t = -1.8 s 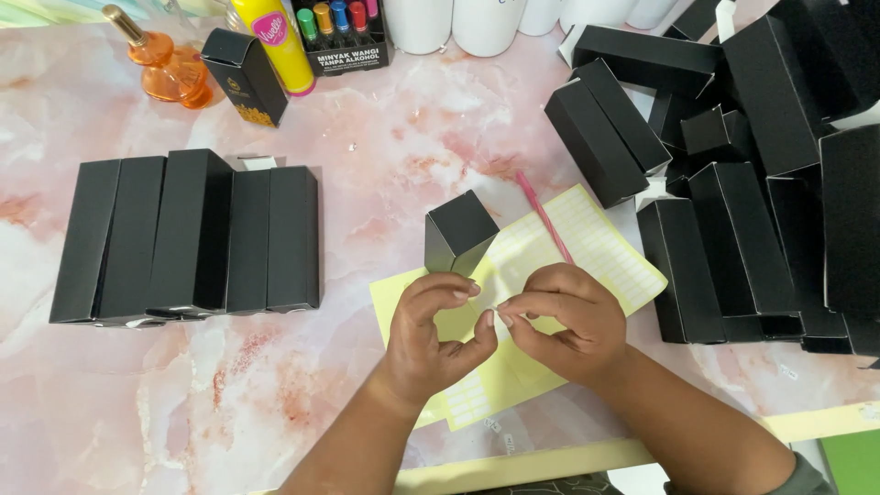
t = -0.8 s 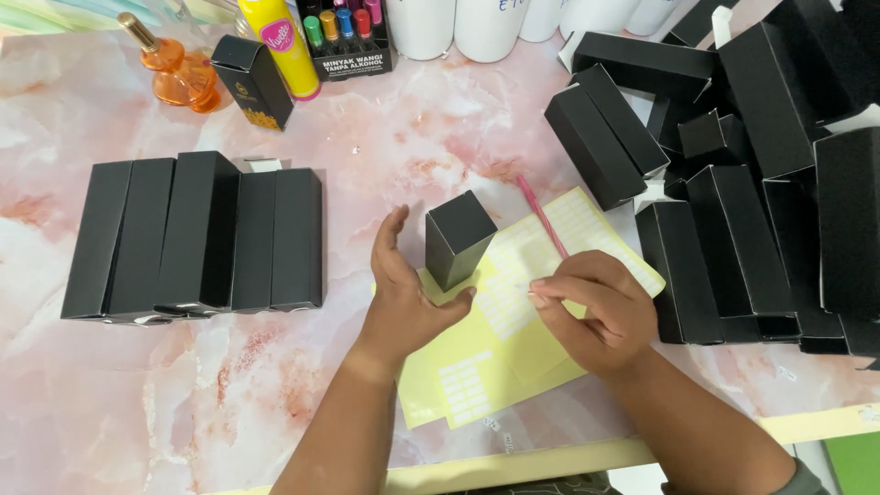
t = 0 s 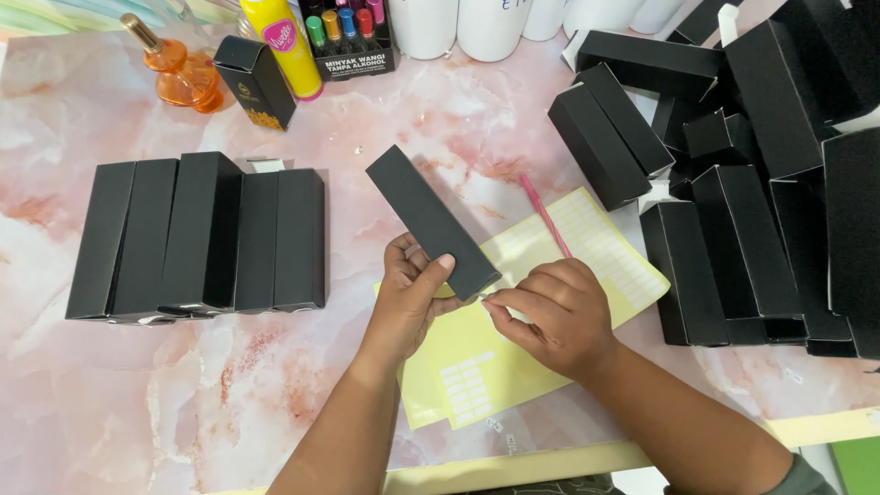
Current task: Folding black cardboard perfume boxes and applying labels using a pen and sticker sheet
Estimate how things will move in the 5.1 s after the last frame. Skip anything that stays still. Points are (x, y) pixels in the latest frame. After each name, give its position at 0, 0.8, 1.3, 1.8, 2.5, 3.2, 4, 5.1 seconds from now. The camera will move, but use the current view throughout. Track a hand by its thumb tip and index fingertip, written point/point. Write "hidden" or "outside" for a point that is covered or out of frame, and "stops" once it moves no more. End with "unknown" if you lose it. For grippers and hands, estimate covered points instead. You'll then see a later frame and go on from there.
long black cardboard perfume box: (432, 223) (437, 232) (540, 261) (564, 238) (427, 171) (236, 228) stops
long black cardboard perfume box: (857, 226) (857, 226) (857, 226) (857, 226) (857, 226) (857, 226) (857, 226) outside
small white label sticker: (485, 296) (504, 289) hidden hidden hidden hidden hidden hidden
left hand: (447, 259)/(428, 238) (466, 270)/(439, 240) (510, 318)/(503, 250) (511, 315)/(479, 252) (426, 266)/(345, 225) (314, 310)/(228, 318) (455, 252)/(453, 233) (878, 178)/(805, 166)
right hand: (494, 298)/(494, 299) (501, 292)/(510, 283) (563, 246)/(581, 185) (610, 205)/(633, 170) (494, 128)/(502, 108) (263, 172)/(256, 145) (476, 263)/(469, 236) (855, 245)/outside

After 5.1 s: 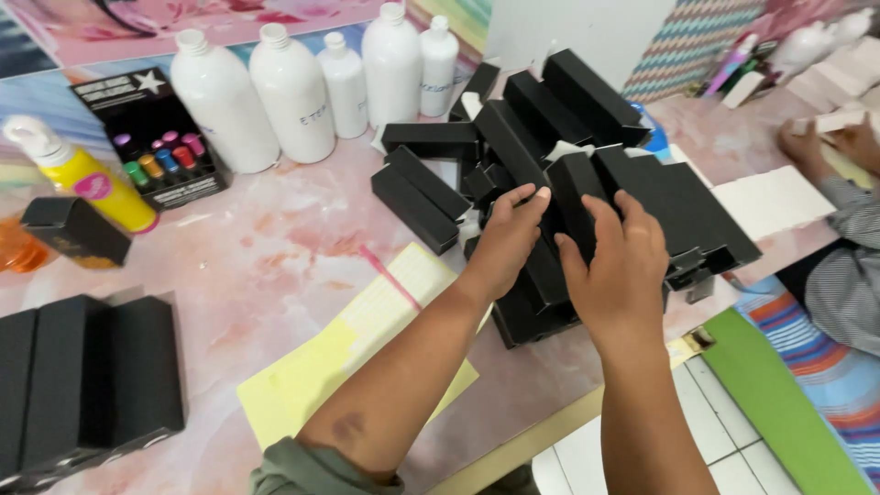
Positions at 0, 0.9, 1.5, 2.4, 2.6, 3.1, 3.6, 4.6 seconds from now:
long black cardboard perfume box: (580, 206) (389, 273) (333, 299) (311, 310) (316, 309) (310, 314) stops
left hand: (549, 190)/(532, 189) (294, 267)/(212, 266) (265, 319)/(270, 280) (252, 335)/(249, 279) (257, 336)/(235, 283) (331, 343)/(299, 306) (329, 340)/(316, 329) (305, 335)/(304, 323)
right hand: (562, 235)/(592, 195) (441, 256)/(448, 220) (400, 245)/(390, 251) (377, 324)/(383, 271) (380, 322)/(386, 271) (375, 311)/(376, 283) (369, 323)/(369, 311) (375, 308)/(369, 295)

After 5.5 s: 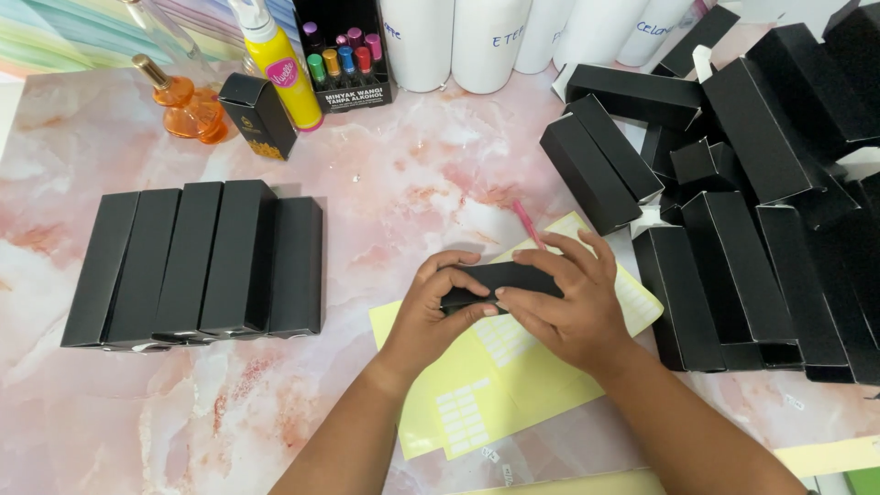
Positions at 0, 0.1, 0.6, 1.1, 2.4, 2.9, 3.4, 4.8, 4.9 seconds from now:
long black cardboard perfume box: (520, 286) (524, 295) (535, 296) (480, 263) (503, 276) (533, 302) (490, 271) (497, 279) (496, 277)
left hand: (497, 311)/(487, 290) (505, 327)/(480, 254) (504, 323)/(450, 241) (458, 296)/(374, 211) (459, 287)/(454, 260) (505, 326)/(470, 248) (467, 297)/(407, 221) (452, 275)/(437, 235) (450, 276)/(438, 236)
right hand: (504, 296)/(501, 294) (499, 306)/(497, 306) (481, 314)/(480, 317) (583, 261)/(603, 229) (535, 281)/(542, 275) (485, 310)/(489, 307) (545, 290)/(564, 253) (550, 284)/(558, 261) (542, 278)/(555, 258)

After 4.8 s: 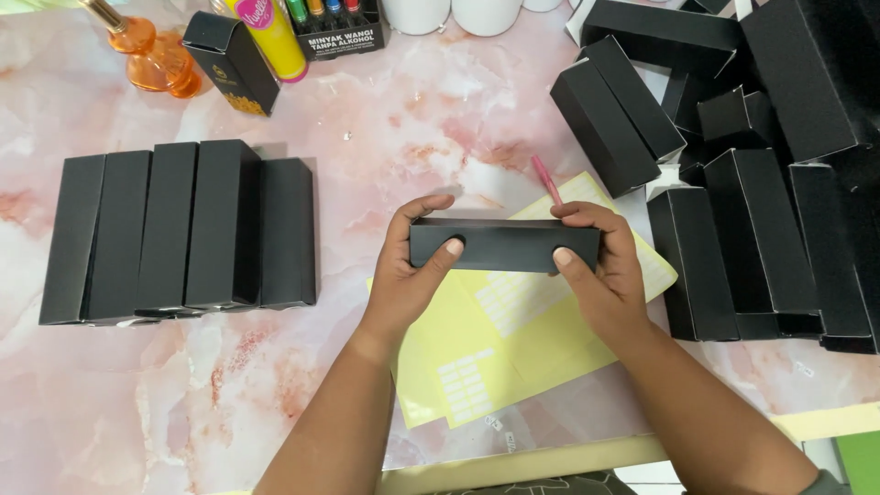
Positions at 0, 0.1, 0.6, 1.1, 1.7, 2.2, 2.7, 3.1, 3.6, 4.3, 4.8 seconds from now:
long black cardboard perfume box: (505, 246) (503, 244) (506, 252) (502, 251) (516, 231) (505, 243) (520, 255) (507, 256) (520, 251) stops
left hand: (456, 242)/(439, 198) (454, 243)/(440, 200) (437, 245)/(453, 222) (414, 225)/(444, 201) (450, 244)/(440, 184) (425, 227)/(445, 217) (481, 276)/(471, 225) (484, 282)/(455, 232) (462, 249)/(457, 195) (475, 252)/(460, 207) (467, 247)/(462, 229)
right hand: (561, 251)/(571, 226) (552, 245)/(568, 223) (579, 236)/(565, 231) (524, 291)/(556, 222) (576, 240)/(598, 197) (601, 243)/(571, 218) (572, 247)/(580, 221) (552, 286)/(581, 196) (598, 237)/(580, 235) (555, 262)/(563, 251) (553, 268)/(578, 231)

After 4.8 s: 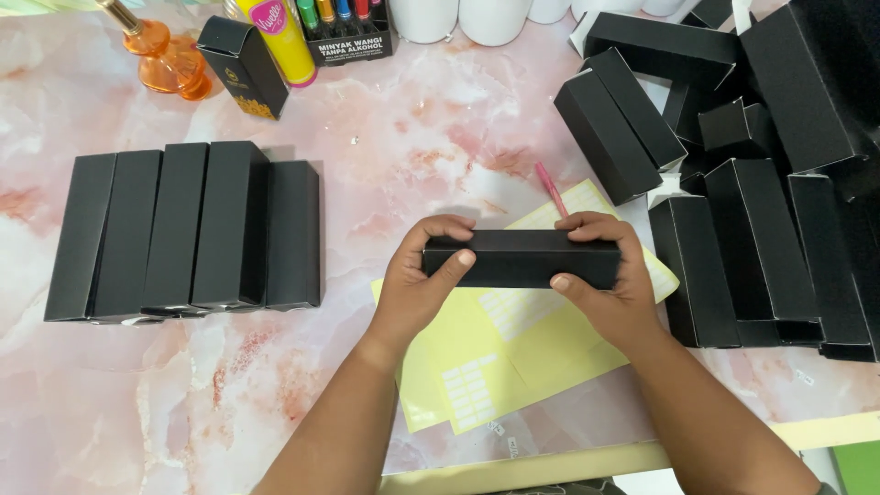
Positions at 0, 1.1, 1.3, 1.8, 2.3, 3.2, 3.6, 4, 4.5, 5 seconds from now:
long black cardboard perfume box: (520, 258) (496, 246) (495, 259) (513, 258) (475, 245) (537, 292) (532, 291) (541, 280) (551, 267) (554, 268)
left hand: (471, 253)/(466, 234) (418, 220)/(443, 210) (444, 227)/(440, 211) (454, 250)/(438, 195) (487, 293)/(461, 230) (545, 328)/(544, 295) (537, 329)/(539, 316) (512, 294)/(513, 281) (504, 291)/(487, 244) (487, 297)/(496, 247)
right hand: (555, 275)/(580, 239) (556, 262)/(562, 233) (564, 265)/(571, 212) (584, 242)/(575, 225) (535, 298)/(562, 219) (559, 323)/(570, 301) (558, 316)/(561, 299) (569, 309)/(562, 281) (576, 283)/(581, 269) (566, 292)/(590, 263)

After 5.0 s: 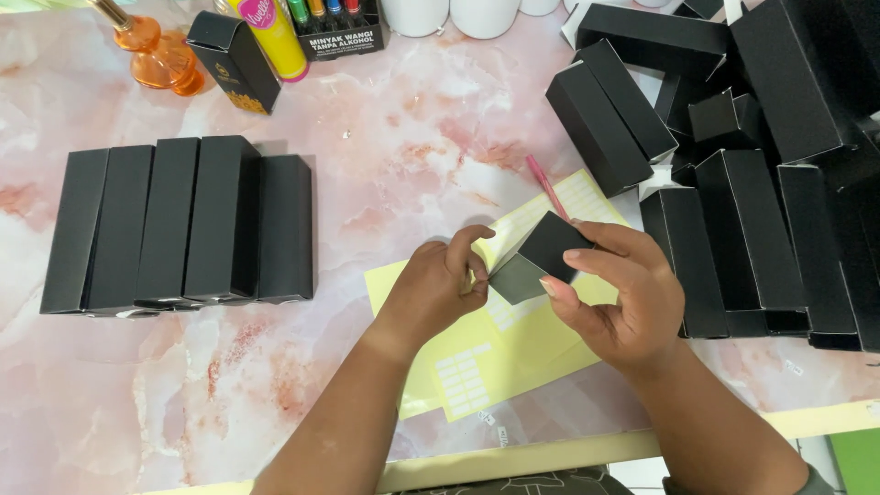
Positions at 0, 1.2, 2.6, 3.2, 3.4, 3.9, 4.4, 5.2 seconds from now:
long black cardboard perfume box: (539, 258) (539, 209) (453, 203) (467, 216) (476, 218) (499, 250) (491, 249) (478, 226)
left hand: (478, 288)/(486, 239) (503, 273)/(500, 231) (395, 199)/(380, 180) (428, 223)/(392, 179) (438, 229)/(404, 200) (480, 287)/(462, 251) (473, 263)/(458, 250) (418, 215)/(377, 166)
right hand: (551, 281)/(574, 252) (531, 238)/(570, 165) (532, 238)/(550, 180) (548, 231)/(557, 180) (560, 219)/(559, 186) (519, 271)/(527, 238) (518, 259)/(521, 241) (507, 266)/(521, 205)

